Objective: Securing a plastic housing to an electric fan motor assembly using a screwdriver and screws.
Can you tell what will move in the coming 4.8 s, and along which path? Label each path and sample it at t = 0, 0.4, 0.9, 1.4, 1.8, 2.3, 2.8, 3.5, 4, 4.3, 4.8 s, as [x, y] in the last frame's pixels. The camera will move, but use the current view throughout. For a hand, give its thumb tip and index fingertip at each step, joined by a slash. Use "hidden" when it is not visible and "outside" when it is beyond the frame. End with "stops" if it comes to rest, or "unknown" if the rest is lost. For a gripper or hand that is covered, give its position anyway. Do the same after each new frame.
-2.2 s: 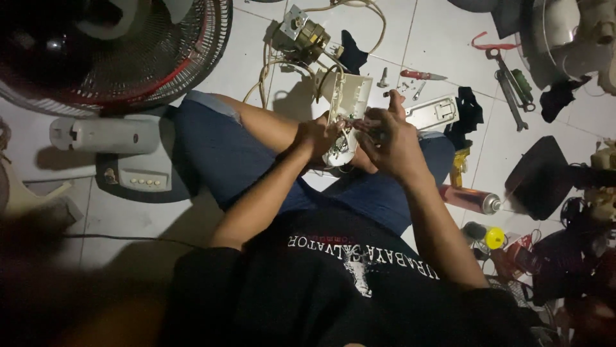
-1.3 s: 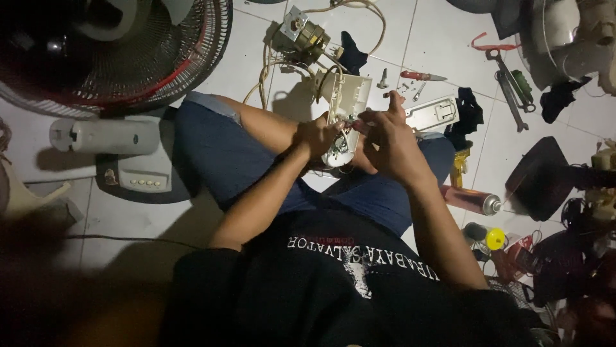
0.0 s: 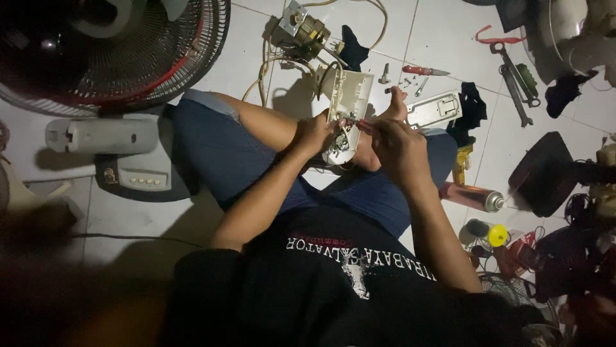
white plastic fan housing: [346, 116] [346, 115] [346, 116] [348, 117] [337, 122] stops
red-handled screwdriver: [363, 122] [362, 125] [412, 103] [406, 101] [402, 103] [400, 106] [397, 108] [397, 104] [428, 94] [397, 119] [346, 111]
left hand: [338, 123]/[331, 125] [333, 122]/[329, 126] [338, 120]/[330, 121] [349, 111]/[334, 120] [333, 118]/[322, 127] [321, 123]/[312, 123] [332, 110]/[321, 113] [333, 112]/[323, 110] [327, 111]/[320, 113] [330, 112]/[323, 116] [329, 111]/[324, 117]
right hand: [373, 132]/[373, 123] [372, 137]/[369, 131] [428, 115]/[433, 108] [407, 104]/[415, 99] [405, 109]/[409, 102] [403, 111]/[408, 105] [401, 113]/[402, 110] [400, 110]/[405, 106] [432, 103]/[444, 101] [408, 132]/[419, 119] [349, 119]/[351, 107]

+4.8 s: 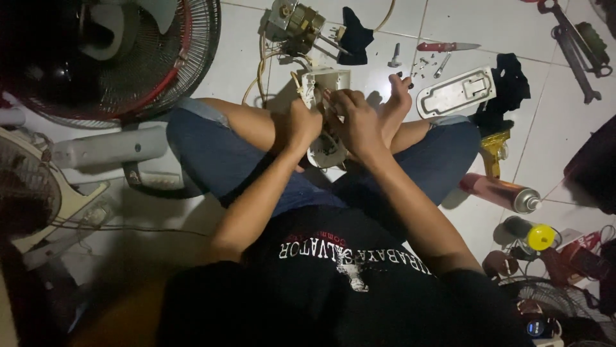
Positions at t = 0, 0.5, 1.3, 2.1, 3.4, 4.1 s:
red-handled screwdriver: [326, 102] [328, 98] [336, 108] [337, 104] [342, 98] [341, 106]
left hand: [318, 102]/[316, 109] [317, 105]/[313, 103] [280, 70]/[293, 83] [317, 79]/[319, 60] [309, 64]/[319, 69] [314, 63]/[321, 68]
right hand: [332, 110]/[330, 97] [327, 114]/[330, 103] [331, 114]/[341, 104] [333, 121]/[342, 118] [341, 116]/[340, 116] [337, 120]/[346, 120]

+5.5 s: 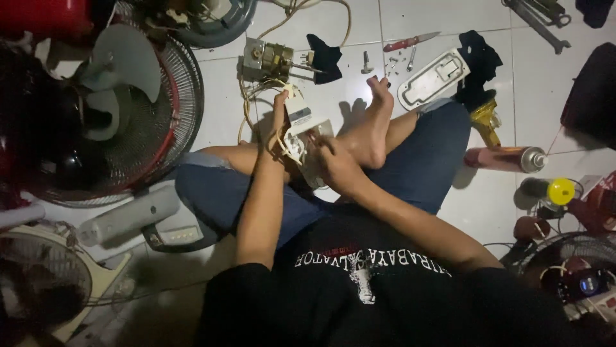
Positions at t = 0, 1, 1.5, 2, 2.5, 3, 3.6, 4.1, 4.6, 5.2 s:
white plastic fan housing: [306, 140] [318, 136] [314, 130] [310, 122] [313, 122] [311, 123] [307, 121] [309, 124] [313, 129] [317, 125]
red-handled screwdriver: [315, 138] [386, 109] [358, 91] [352, 92] [349, 89] [342, 85] [338, 83] [338, 83] [335, 86] [341, 95]
metal fan motor: [268, 62] [279, 51] [273, 50] [264, 48] stops
left hand: [287, 90]/[286, 91] [319, 116]/[307, 101] [317, 116]/[308, 100] [317, 110]/[308, 95] [318, 101]/[309, 95] [314, 98]/[306, 94] [307, 94]/[312, 96] [306, 87]/[306, 95] [310, 93]/[308, 99] [315, 95]/[310, 94]
right hand: [318, 162]/[318, 149] [405, 104]/[412, 101] [376, 80]/[379, 77] [367, 79]/[368, 77] [361, 84]/[357, 84] [349, 86]/[341, 80] [344, 90]/[336, 78] [345, 88]/[336, 79] [343, 90]/[337, 82] [347, 99]/[345, 89]

